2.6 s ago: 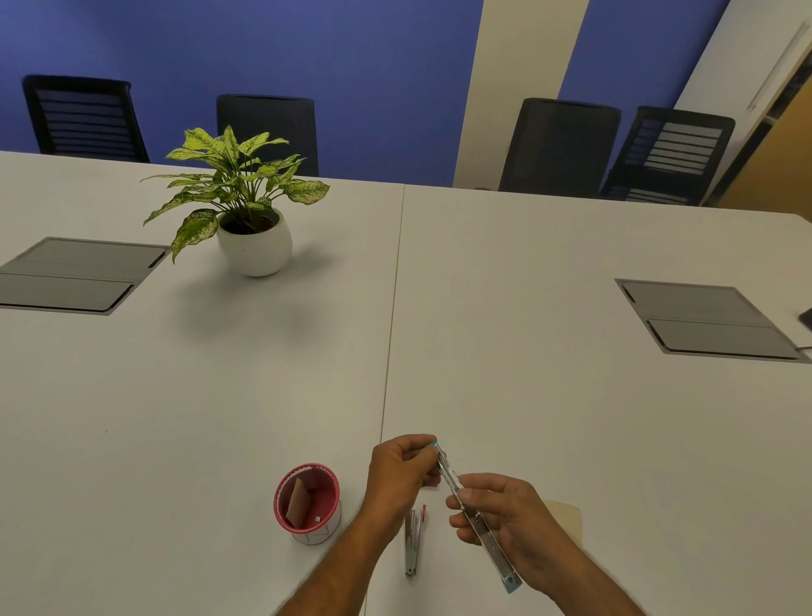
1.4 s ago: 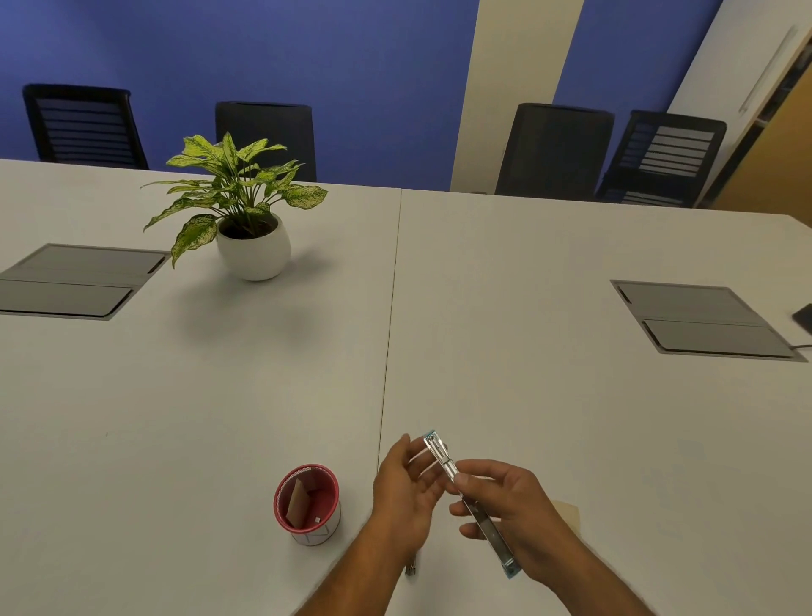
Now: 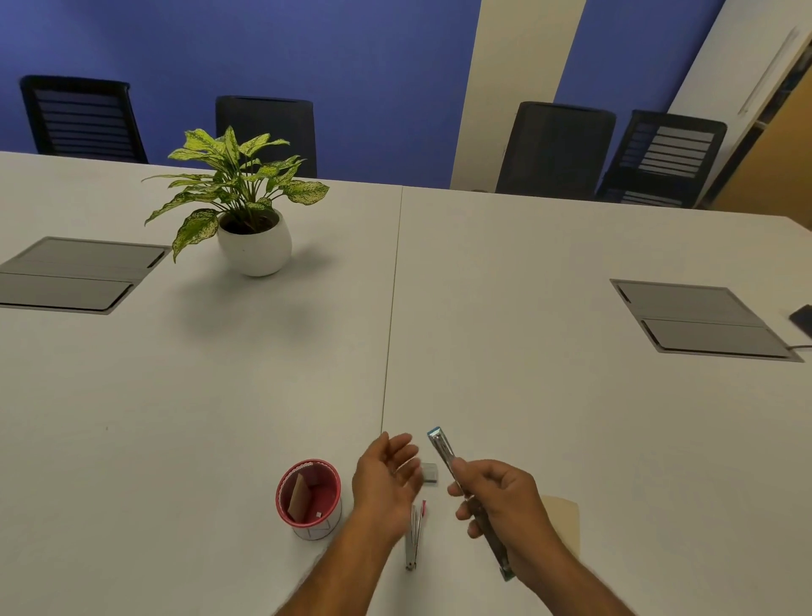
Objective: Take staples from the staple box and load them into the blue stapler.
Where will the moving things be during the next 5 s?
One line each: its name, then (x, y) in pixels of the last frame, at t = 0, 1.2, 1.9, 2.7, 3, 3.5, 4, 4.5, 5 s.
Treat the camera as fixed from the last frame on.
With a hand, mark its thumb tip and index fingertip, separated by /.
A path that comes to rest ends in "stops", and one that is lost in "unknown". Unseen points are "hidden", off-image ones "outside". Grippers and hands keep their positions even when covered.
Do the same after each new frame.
blue and silver stapler: (469, 500) (469, 531) (470, 541) stops
small staple box: (429, 472) (429, 472) (429, 472) (424, 469) (429, 461) (448, 454) stops
left hand: (391, 436)/(414, 442) (314, 493)/(311, 468) (339, 447)/(339, 444) (419, 492)/(410, 450) (423, 479)/(413, 444) (434, 457)/(423, 445) (448, 456)/(428, 462) (443, 455)/(437, 462) (439, 455)/(434, 464)
right hand: (452, 466)/(451, 480) (469, 536)/(469, 528) (454, 514)/(468, 504) (442, 515)/(444, 457) (444, 503)/(447, 453) (464, 461)/(470, 454) (460, 461)/(469, 451) (458, 462)/(471, 445) (478, 461)/(469, 458)

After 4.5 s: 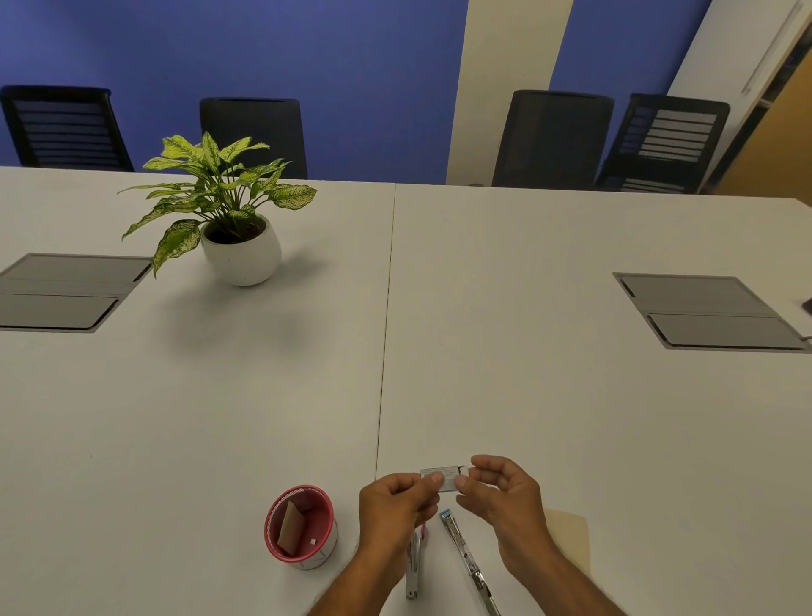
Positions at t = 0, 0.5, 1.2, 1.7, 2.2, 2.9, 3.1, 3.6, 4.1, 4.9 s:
small staple box: (441, 479) (443, 480) (444, 482) (434, 478) (429, 477) (437, 481) (441, 484) (438, 479) (438, 476) (425, 473)
strip of staples: hidden hidden hidden (482, 473) (486, 524) (488, 533) (488, 533) (488, 533) (488, 533) hidden
left hand: (440, 480)/(434, 486) (436, 479)/(431, 489) (440, 481)/(435, 491) (423, 481)/(417, 489) (419, 480)/(412, 490) (428, 482)/(422, 492) (432, 484)/(421, 493) (428, 480)/(417, 475) (429, 480)/(420, 471) (407, 498)/(403, 465)
right hand: (457, 485)/(470, 466) (478, 483)/(468, 481) (470, 480)/(469, 487) (482, 472)/(491, 484) (487, 516)/(494, 534) (482, 493)/(479, 496) (470, 479)/(463, 483) (460, 482)/(462, 484) (454, 483)/(455, 480) (450, 498)/(444, 469)

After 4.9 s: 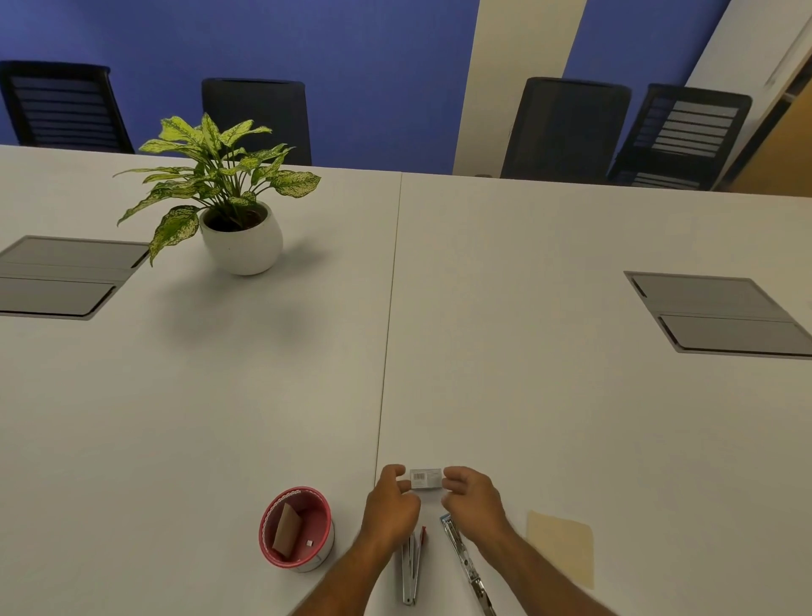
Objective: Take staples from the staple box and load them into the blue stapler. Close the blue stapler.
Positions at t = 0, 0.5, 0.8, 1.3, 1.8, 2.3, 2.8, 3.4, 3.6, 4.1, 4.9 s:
blue and silver stapler: (471, 570) (471, 570) (468, 565) (474, 554) (475, 535) (477, 534) (472, 526) (463, 533) (462, 531) (455, 519) (456, 518)
left hand: (407, 502)/(403, 467) (416, 508)/(401, 474) (422, 503)/(423, 488) (443, 529)/(437, 523) (447, 507)/(461, 496) (446, 497)/(462, 489) (451, 496)/(466, 490) (433, 489)/(448, 483) (431, 488)/(446, 482) (422, 480)/(435, 472) (423, 480)/(436, 473)
right hand: (451, 503)/(445, 472) (445, 519)/(447, 481) (451, 578)/(471, 557) (469, 553)/(476, 553) (461, 543)/(463, 536) (449, 528)/(435, 470) (457, 525)/(453, 496) (459, 505)/(457, 494) (459, 506)/(454, 507) (495, 496)/(495, 498) (487, 534)/(495, 541)

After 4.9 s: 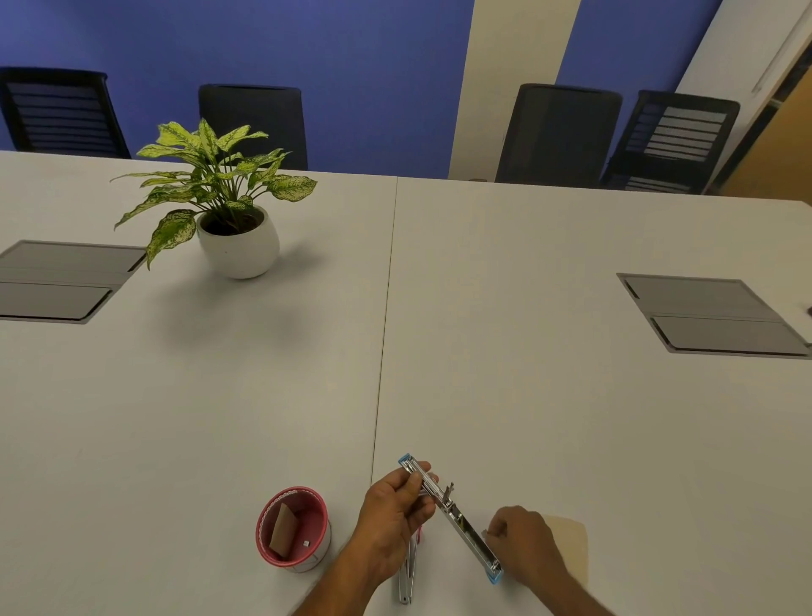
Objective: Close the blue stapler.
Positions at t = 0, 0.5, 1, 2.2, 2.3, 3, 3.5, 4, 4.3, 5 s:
blue and silver stapler: (452, 516) (452, 515) (454, 517) (460, 522) (461, 520) (463, 512) (449, 494) (447, 488) (465, 506) (469, 519)
strip of staples: (485, 535) (469, 513) (460, 488) (452, 482) (461, 480) (447, 476) (445, 479) (444, 479) hidden hidden
right hand: (483, 532)/(490, 539) (466, 524)/(478, 523) (464, 500)/(466, 494) (454, 500)/(449, 475) (457, 494)/(452, 471) (446, 480)/(445, 458) (452, 483)/(447, 458) (449, 479)/(450, 450) (442, 505)/(450, 487) (452, 492)/(452, 494)

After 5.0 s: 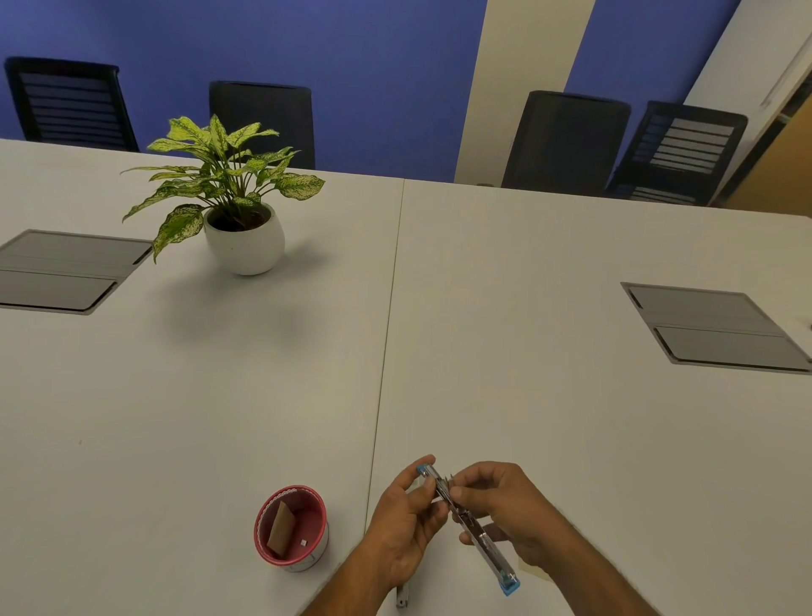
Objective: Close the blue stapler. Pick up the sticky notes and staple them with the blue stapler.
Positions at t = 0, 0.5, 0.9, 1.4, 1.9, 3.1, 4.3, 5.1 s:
blue and silver stapler: (468, 523) (470, 522) (462, 511) (459, 501) (447, 501) (436, 502) (400, 483) (394, 503)
pale yellow sticky notes: (535, 572) (535, 572) (535, 572) (535, 572) (535, 572) (535, 572) (535, 572) (549, 554)
left hand: (432, 483)/(439, 463) (436, 478)/(439, 452) (426, 477)/(428, 456) (444, 487)/(450, 463) (427, 444)/(457, 466) (402, 437)/(445, 481) (418, 462)/(426, 477) (412, 480)/(421, 496)
right hand: (452, 496)/(453, 497) (450, 504)/(458, 495) (481, 561)/(474, 505) (454, 498)/(469, 469) (441, 504)/(441, 504) (429, 498)/(415, 496) (505, 515)/(515, 515) (533, 563)/(587, 559)

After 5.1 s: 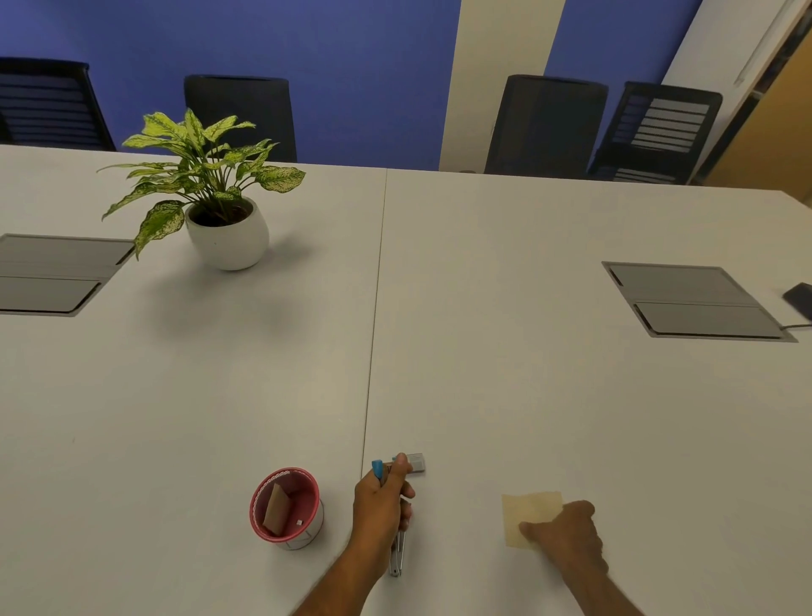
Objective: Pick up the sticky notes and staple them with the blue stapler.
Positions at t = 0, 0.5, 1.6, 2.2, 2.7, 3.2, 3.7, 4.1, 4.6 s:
blue and silver stapler: (384, 479) (400, 482) (419, 479) (416, 481) (415, 482) (413, 483) (410, 484) (403, 480) (402, 480)
pale yellow sticky notes: (532, 517) (501, 486) (453, 500) (455, 511) (455, 546) (438, 562) (426, 580) (422, 570) (418, 568)
left hand: (400, 457)/(410, 472) (438, 482)/(427, 481) (451, 475)/(444, 471) (454, 472)/(437, 468) (451, 477)/(443, 476) (446, 482)/(436, 482) (442, 485)/(432, 484) (434, 482)/(426, 480) (433, 480)/(424, 478)
right hand: (520, 528)/(571, 522) (497, 493)/(500, 486) (456, 476)/(444, 469) (458, 476)/(454, 471) (459, 479)/(450, 479) (464, 467)/(451, 471) (456, 472)/(447, 480) (453, 494)/(452, 510) (455, 491)/(454, 507)

